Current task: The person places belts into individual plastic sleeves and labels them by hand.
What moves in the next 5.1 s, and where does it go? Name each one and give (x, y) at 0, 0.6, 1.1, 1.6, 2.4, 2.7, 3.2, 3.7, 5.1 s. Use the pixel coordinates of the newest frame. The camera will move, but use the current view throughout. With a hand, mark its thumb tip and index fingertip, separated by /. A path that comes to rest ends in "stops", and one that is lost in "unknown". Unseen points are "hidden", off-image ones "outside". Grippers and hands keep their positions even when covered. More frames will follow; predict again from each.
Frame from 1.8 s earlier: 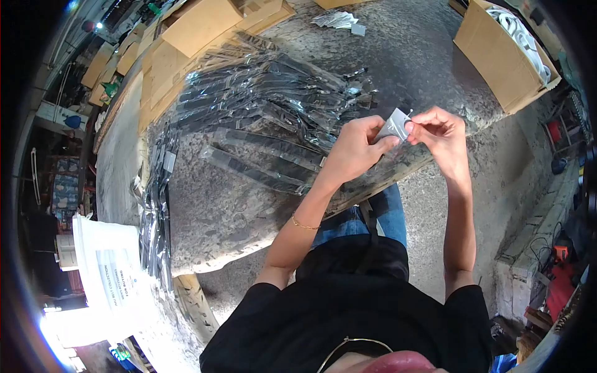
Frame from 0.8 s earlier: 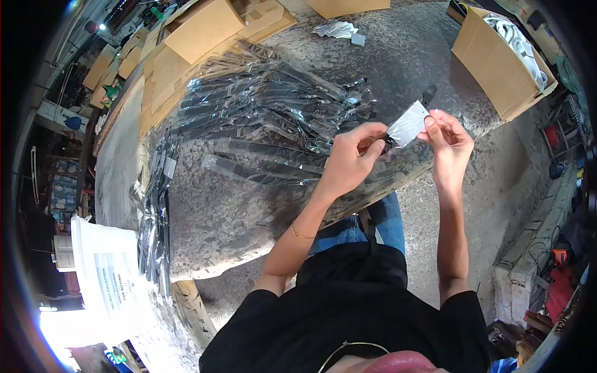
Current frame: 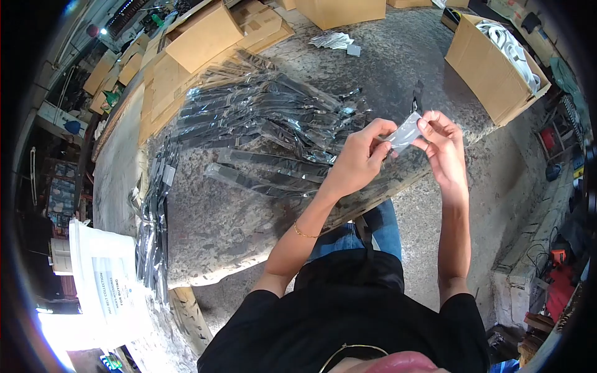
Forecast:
black belt with grey tag and hanger: (401, 136) (395, 145) (391, 141) (397, 141) (398, 139) (391, 161) (384, 154) (360, 145) (354, 135)
clear plastic sleeve: (392, 145) (391, 151) (389, 146) (393, 152) (395, 155) (393, 162) (382, 164) (361, 153) (355, 143)
left hand: (397, 148)/(395, 137) (387, 136)/(385, 125) (396, 146)/(392, 136) (399, 154)/(394, 142) (393, 162)/(393, 149) (389, 170)/(385, 162) (390, 139)/(394, 142) (356, 111)/(371, 142) (341, 109)/(358, 145)
right hand: (421, 122)/(421, 122) (411, 131)/(410, 125) (414, 136)/(415, 128) (409, 138)/(414, 134) (411, 148)/(411, 143) (412, 145)/(413, 140) (403, 140)/(399, 122) (394, 102)/(392, 98) (368, 113)/(372, 102)

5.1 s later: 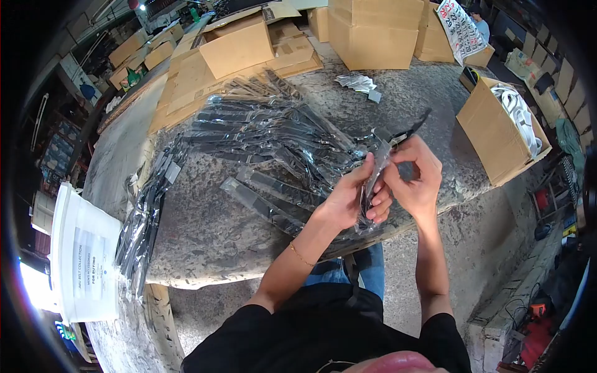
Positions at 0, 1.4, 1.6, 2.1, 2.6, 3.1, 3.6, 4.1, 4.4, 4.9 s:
black belt with grey tag and hanger: (372, 179) (363, 184) (364, 184) (380, 180) (385, 162) (387, 157) (399, 143) (381, 166) (365, 164) (381, 157)
clear plastic sleeve: (371, 186) (362, 188) (363, 189) (377, 191) (386, 162) (395, 149) (407, 134) (385, 177) (368, 177) (384, 159)
left hand: (364, 153)/(373, 188) (366, 178)/(354, 205) (370, 183)/(357, 210) (377, 162)/(391, 177) (395, 175)/(389, 159) (391, 172)/(389, 160) (400, 154)/(406, 162) (378, 148)/(393, 164) (363, 141)/(379, 153) (393, 139)/(397, 128)
right hand: (388, 162)/(394, 154) (379, 167)/(376, 157) (383, 166)/(384, 162) (417, 143)/(407, 135) (411, 137)/(409, 132) (451, 85)/(451, 70) (477, 43)/(477, 23) (433, 151)/(444, 113) (384, 199)/(406, 172) (409, 73)/(408, 55)

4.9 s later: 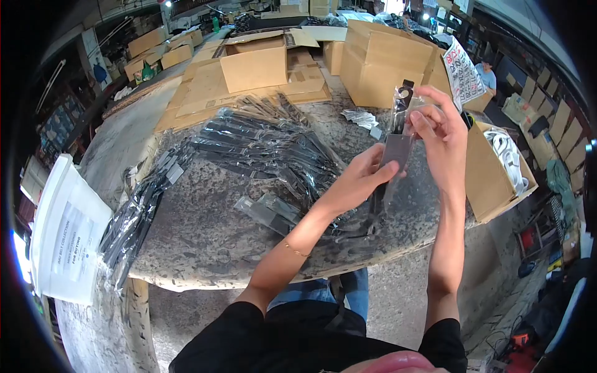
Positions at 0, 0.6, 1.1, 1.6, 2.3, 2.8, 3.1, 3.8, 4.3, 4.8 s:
black belt with grey tag and hanger: (385, 179) (394, 165) (377, 174) (382, 183) (381, 186) (384, 173) (386, 168) (401, 167) (369, 149) (372, 169)
clear plastic sleeve: (387, 181) (397, 163) (380, 172) (387, 178) (385, 180) (387, 169) (388, 163) (404, 162) (372, 146) (374, 169)
left hand: (396, 166)/(398, 158) (401, 159)/(404, 168) (382, 170)/(389, 178) (386, 188)/(391, 197) (383, 182)/(387, 195) (397, 166)/(394, 154) (397, 165)/(394, 153) (411, 174)/(402, 148) (381, 171)/(381, 172) (375, 185)/(379, 183)
right hand: (415, 114)/(416, 100) (432, 106)/(428, 107) (423, 112)/(404, 106) (448, 113)/(425, 102) (440, 88)/(433, 89) (420, 99)/(416, 93) (418, 108)/(412, 102) (437, 95)/(440, 95) (453, 67)/(440, 64) (376, 121)/(373, 145)

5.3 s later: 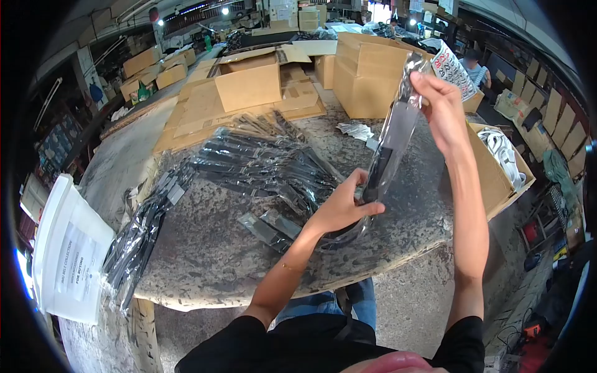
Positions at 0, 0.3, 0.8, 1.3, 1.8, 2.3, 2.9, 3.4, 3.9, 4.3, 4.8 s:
black belt with grey tag and hanger: (381, 168) (407, 130) (422, 159) (412, 177) (404, 181) (397, 188) (419, 199) (420, 196) (405, 202) (395, 206) (401, 202)
clear plastic sleeve: (384, 168) (414, 133) (428, 167) (415, 186) (407, 190) (397, 198) (419, 207) (422, 203) (408, 210) (398, 214) (402, 209)
left hand: (379, 203)/(376, 186) (376, 186)/(379, 186) (442, 81)/(443, 89) (440, 97)/(440, 108) (423, 115)/(431, 128) (423, 132)/(423, 130) (440, 152)/(444, 156) (439, 154)/(439, 146) (432, 149)/(438, 154) (421, 154)/(426, 153) (417, 141)/(425, 155)
right hand: (416, 75)/(405, 83) (493, 9)/(485, 5) (436, 37)/(433, 34) (436, 75)/(432, 72) (430, 72)/(424, 63) (440, 81)/(423, 75) (446, 83)/(429, 90) (454, 95)/(443, 89) (444, 94)/(433, 94) (424, 94)/(417, 100) (448, 78)/(418, 85)

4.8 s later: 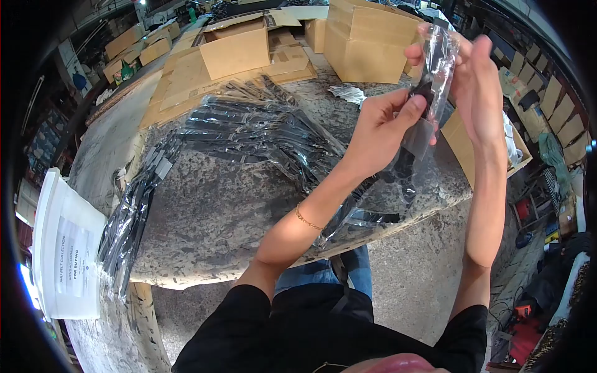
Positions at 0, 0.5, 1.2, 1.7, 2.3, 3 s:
black belt with grey tag and hanger: (405, 164) (411, 167) (398, 169) (395, 167) (428, 132) (352, 130)
clear plastic sleeve: (407, 173) (410, 174) (400, 176) (395, 176) (431, 142) (367, 111)
left hand: (423, 99)/(430, 116) (431, 106)/(448, 124) (427, 117)/(434, 113) (434, 123)/(430, 132) (422, 157)/(426, 143) (344, 258)/(355, 246)
right hand: (459, 35)/(425, 40) (441, 38)/(418, 49) (447, 51)/(420, 67) (465, 45)/(429, 43) outside unknown

